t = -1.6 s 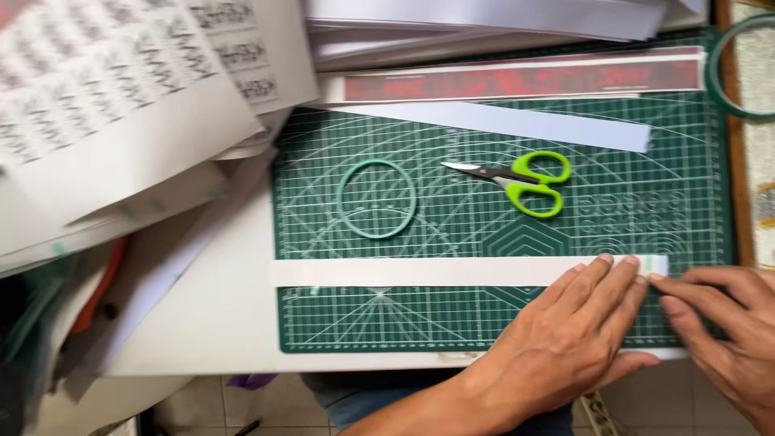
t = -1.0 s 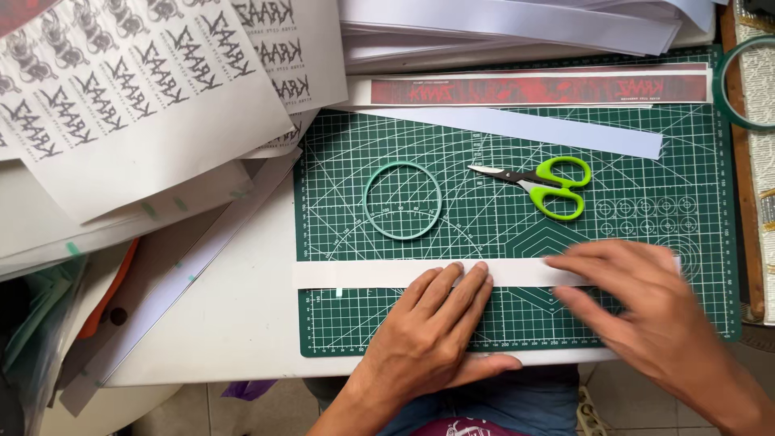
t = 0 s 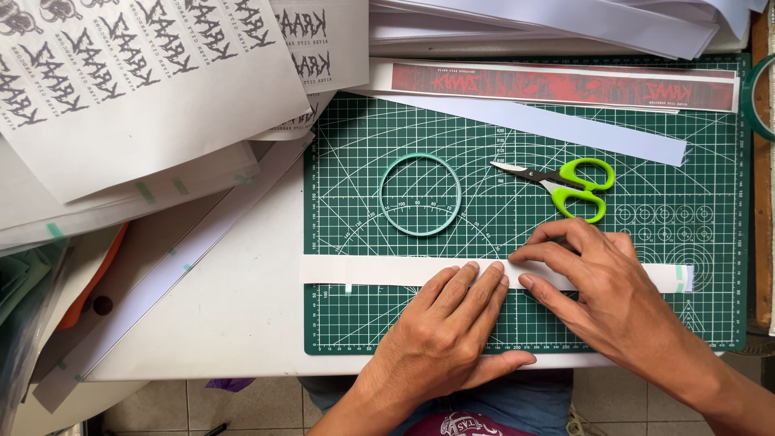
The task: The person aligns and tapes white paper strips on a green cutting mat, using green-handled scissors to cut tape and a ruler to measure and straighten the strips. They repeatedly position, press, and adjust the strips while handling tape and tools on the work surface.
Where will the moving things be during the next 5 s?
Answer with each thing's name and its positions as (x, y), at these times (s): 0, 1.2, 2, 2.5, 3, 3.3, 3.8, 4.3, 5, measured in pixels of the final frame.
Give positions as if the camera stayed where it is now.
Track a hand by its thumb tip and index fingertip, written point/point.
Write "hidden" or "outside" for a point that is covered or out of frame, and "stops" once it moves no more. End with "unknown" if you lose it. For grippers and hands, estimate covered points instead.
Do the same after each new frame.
white paper strip with green tape tabs: (499, 274) (503, 268) (503, 267) (504, 266) (504, 265) (501, 266) (507, 264) (512, 252) (485, 271)
left hand: (532, 365)/(497, 284) (510, 326)/(503, 274) (509, 325)/(506, 272) (506, 325)/(505, 271) (509, 329)/(502, 273) (508, 332)/(501, 272) (518, 332)/(509, 273) (428, 327)/(393, 275) (405, 330)/(355, 267)
right hand: (527, 286)/(516, 259) (530, 319)/(526, 284) (538, 324)/(525, 295) (529, 289)/(533, 275) (526, 287)/(527, 273) (520, 279)/(529, 249) (549, 307)/(527, 267) (546, 284)/(527, 256) (382, 259)/(360, 223)

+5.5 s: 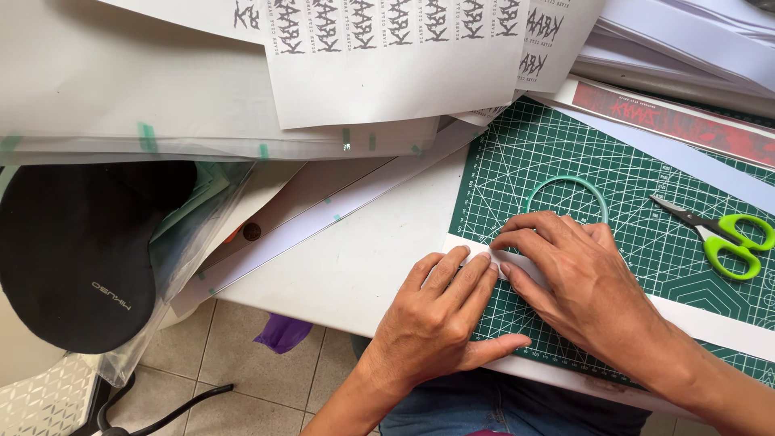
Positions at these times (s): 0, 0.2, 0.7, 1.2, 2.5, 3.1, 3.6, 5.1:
left hand: (528, 344)/(486, 269) (527, 344)/(483, 269) (525, 343)/(483, 268) (525, 342)/(483, 267) (503, 319)/(482, 270) (474, 292)/(482, 268) (475, 294)/(481, 266) (484, 306)/(481, 273)
right hand: (503, 274)/(499, 248) (506, 266)/(498, 229) (504, 268)/(502, 245) (502, 267)/(498, 247) (524, 291)/(497, 249) (517, 316)/(492, 278) (491, 291)/(498, 277) (490, 265)/(498, 241)

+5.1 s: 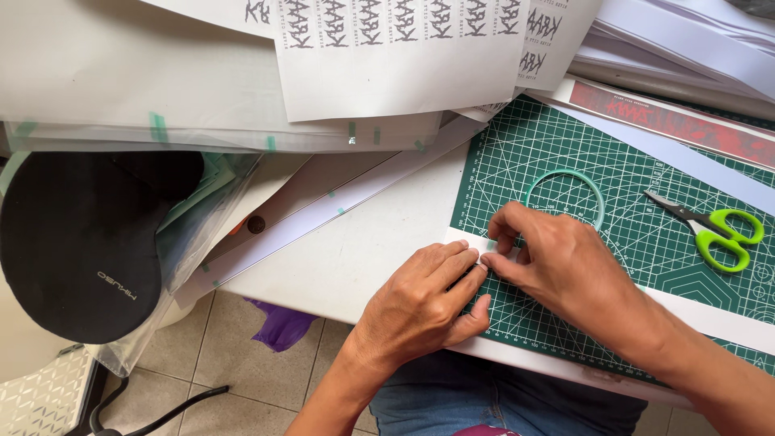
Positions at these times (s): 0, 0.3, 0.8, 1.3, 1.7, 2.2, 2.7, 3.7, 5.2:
white paper strip with green tape tabs: (627, 297) (631, 298) (632, 296) (598, 298) (590, 299) (577, 299) (585, 345) (684, 356) (617, 309)
left hand: (481, 297)/(478, 266) (484, 301)/(479, 268) (489, 306)/(480, 269) (457, 328)/(458, 271) (427, 331)/(427, 265) (452, 292)/(457, 258) (547, 389)/(551, 322) (563, 337)/(564, 302) outside/(749, 346)
right hand: (487, 258)/(495, 235) (488, 255)/(497, 235) (514, 307)/(496, 261) (592, 357)/(592, 321) (766, 391)/outside outside outside/(721, 410) outside (743, 399)/(773, 359)

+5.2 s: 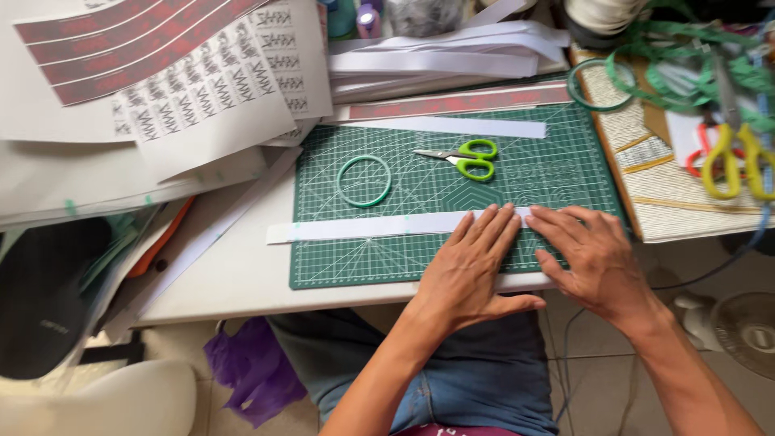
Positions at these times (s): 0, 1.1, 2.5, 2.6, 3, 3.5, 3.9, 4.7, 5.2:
left hand: (544, 309)/(511, 213) (448, 280)/(404, 222) (429, 266)/(396, 210) (434, 270)/(401, 213) (430, 284)/(403, 226) (400, 264)/(371, 218) (338, 264)/(294, 238) (320, 260)/(296, 233) (343, 272)/(304, 239)
right hand: (536, 256)/(530, 215) (546, 255)/(533, 219) (544, 257)/(535, 218) (545, 258)/(535, 220) (545, 257)/(536, 217) (530, 241)/(516, 199) (530, 241)/(520, 198) (530, 244)/(524, 198) (536, 247)/(529, 204)

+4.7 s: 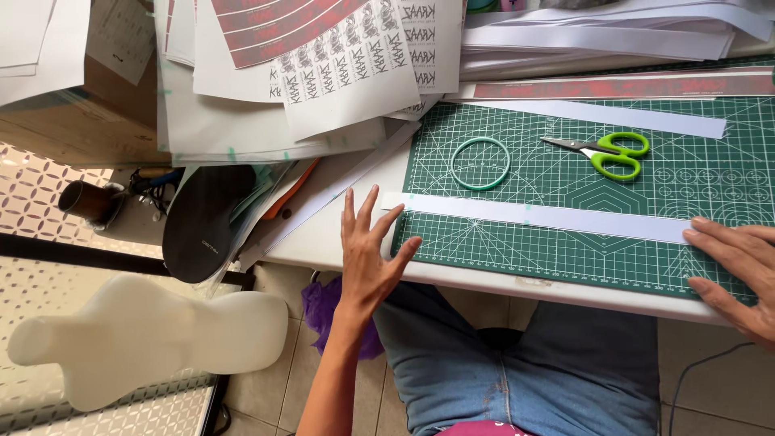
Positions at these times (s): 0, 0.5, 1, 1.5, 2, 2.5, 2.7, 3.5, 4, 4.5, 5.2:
white paper strip with green tape tabs: (538, 216) (543, 217) (540, 216) (543, 217) (539, 214) (538, 214) (540, 213) (532, 221) (521, 259) (510, 269) (499, 281)
left hand: (423, 240)/(403, 210) (443, 256)/(410, 217) (445, 242)/(404, 193) (452, 241)/(410, 201) (444, 231)/(409, 193) (401, 193)/(393, 171) (411, 207)/(408, 184) (489, 265)/(483, 224) (512, 276)/(514, 239) (641, 360)/(636, 357) (645, 336)/(655, 339)
right hand: (674, 269)/(678, 213) (681, 274)/(683, 220) (682, 275)/(685, 222) (687, 276)/(687, 222) (686, 275)/(685, 225) (683, 270)/(685, 223) (689, 266)/(693, 220) (717, 256)/(722, 220) (713, 287)/(715, 261) (679, 328)/(686, 304) (728, 347)/(725, 324)

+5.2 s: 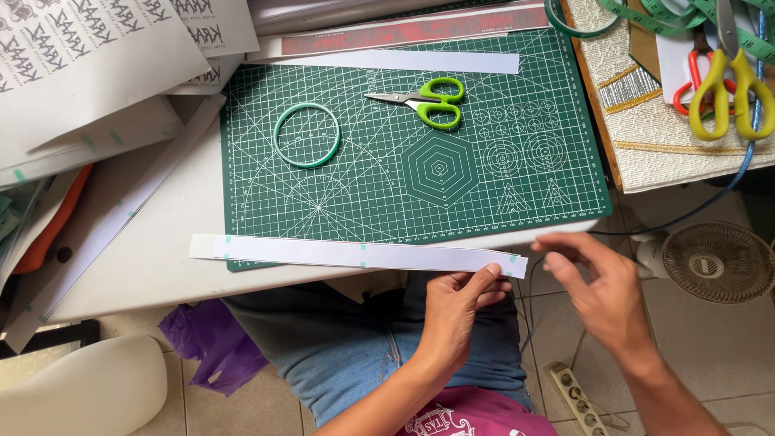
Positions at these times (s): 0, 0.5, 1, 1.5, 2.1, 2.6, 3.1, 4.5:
white paper strip with green tape tabs: (362, 254) (363, 254) (364, 254) (367, 253) (366, 253) (365, 252) (369, 254) (413, 249)
left hand: (493, 268)/(501, 266) (503, 273)/(508, 269) (506, 276)/(509, 270) (509, 278)/(514, 274) (507, 276)/(511, 273) (505, 268)/(510, 263) (509, 268)/(516, 264) (399, 260)/(421, 267)
right hand: (550, 258)/(546, 238) (523, 263)/(523, 256) (526, 266)/(524, 265) (526, 265)/(527, 267) (522, 264)/(521, 265) (529, 286)/(521, 268) (522, 277)/(518, 271) (552, 257)/(536, 249)

